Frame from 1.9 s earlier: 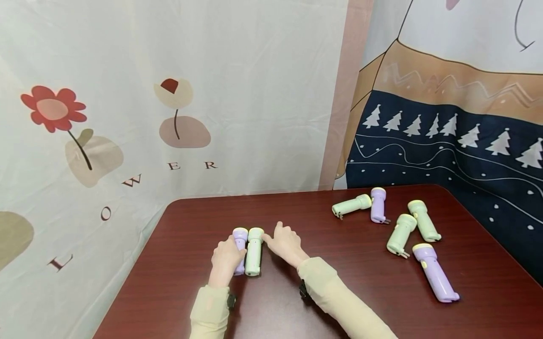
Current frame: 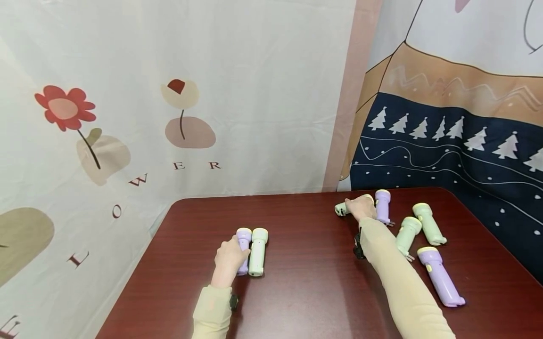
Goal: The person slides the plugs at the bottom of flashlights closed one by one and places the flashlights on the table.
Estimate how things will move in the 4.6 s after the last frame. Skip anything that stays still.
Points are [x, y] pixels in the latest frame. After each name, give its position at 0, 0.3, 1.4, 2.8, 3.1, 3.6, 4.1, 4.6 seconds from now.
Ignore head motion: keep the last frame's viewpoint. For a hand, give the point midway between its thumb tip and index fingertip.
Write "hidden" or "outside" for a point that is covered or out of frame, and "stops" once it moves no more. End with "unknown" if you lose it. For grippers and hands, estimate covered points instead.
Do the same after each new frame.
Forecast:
light green flashlight: [353, 205] [354, 204] [352, 204] [343, 206] [341, 206] [336, 207] [330, 211] [323, 216]
left hand: [234, 246] [234, 246] [235, 247] [234, 249] [233, 246] [244, 236] [274, 232] [301, 233]
right hand: [345, 203] [344, 203] [345, 206] [337, 209] [335, 208] [331, 209] [325, 213] [319, 217]

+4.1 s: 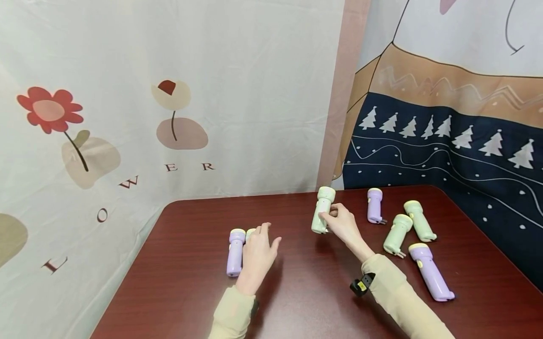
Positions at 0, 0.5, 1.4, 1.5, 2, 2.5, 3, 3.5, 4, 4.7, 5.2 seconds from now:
light green flashlight: [322, 210] [316, 215] [311, 222] stops
left hand: [267, 232] [294, 233] [302, 236] [303, 236] [303, 236] [302, 237] [301, 237] stops
right hand: [318, 212] [312, 216] [305, 223] stops

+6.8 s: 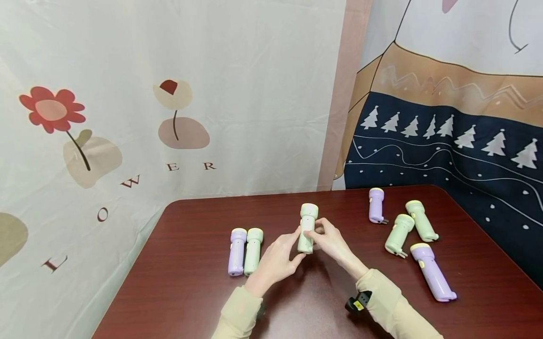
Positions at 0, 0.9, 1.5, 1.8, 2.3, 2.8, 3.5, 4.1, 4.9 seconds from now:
light green flashlight: [307, 228] [293, 239] [275, 247] stops
left hand: [295, 242] [261, 260] [251, 265] [251, 264] [252, 263] [253, 264] [264, 263] stops
right hand: [301, 230] [286, 241] [268, 250] [264, 252] [264, 254] [265, 255] [282, 240] [331, 214] [373, 197]

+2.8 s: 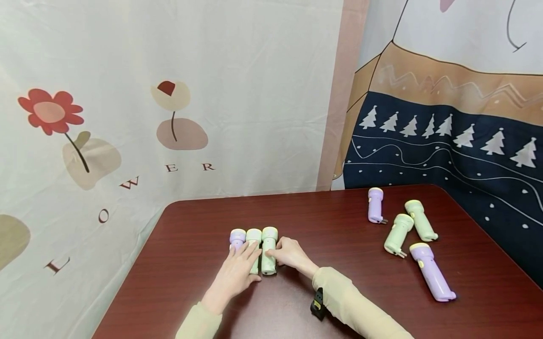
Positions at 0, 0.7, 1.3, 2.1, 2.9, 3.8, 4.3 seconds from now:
left hand: [252, 265] [263, 264] [267, 265] stops
right hand: [264, 255] [281, 241] [330, 214] [372, 197] [367, 205] stops

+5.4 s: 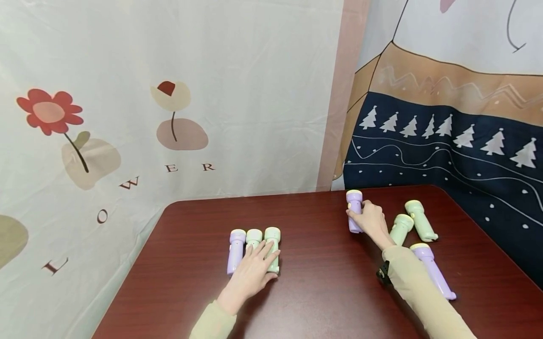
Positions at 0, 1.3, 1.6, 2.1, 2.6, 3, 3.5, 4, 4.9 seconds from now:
purple flashlight: [355, 211] [331, 223] [327, 224] [319, 225] [316, 225] [315, 226] [314, 227] stops
left hand: [270, 264] [276, 258] [283, 251] [300, 245] stops
right hand: [349, 207] [325, 219] [320, 220] [313, 222] [310, 222] [308, 224] [306, 225] stops

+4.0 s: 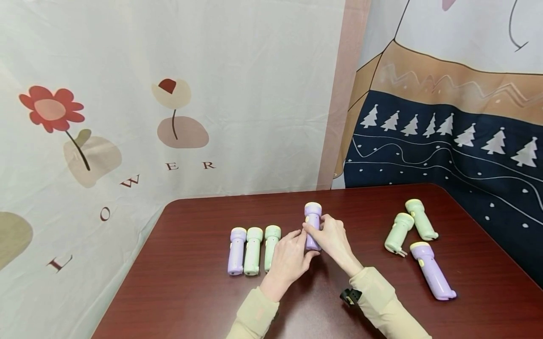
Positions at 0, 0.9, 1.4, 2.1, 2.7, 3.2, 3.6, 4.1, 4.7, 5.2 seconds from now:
purple flashlight: [313, 226] [311, 227] [311, 227] [312, 227] [313, 227] [313, 229] [313, 228] [312, 230] [310, 232] [306, 239]
left hand: [305, 241] [303, 241] [303, 241] [301, 241] [301, 241] [301, 241] [300, 241] [299, 242] [300, 246] [285, 259]
right hand: [305, 225] [303, 226] [303, 226] [304, 226] [305, 226] [304, 227] [304, 227] [304, 227] [303, 230] [298, 238]

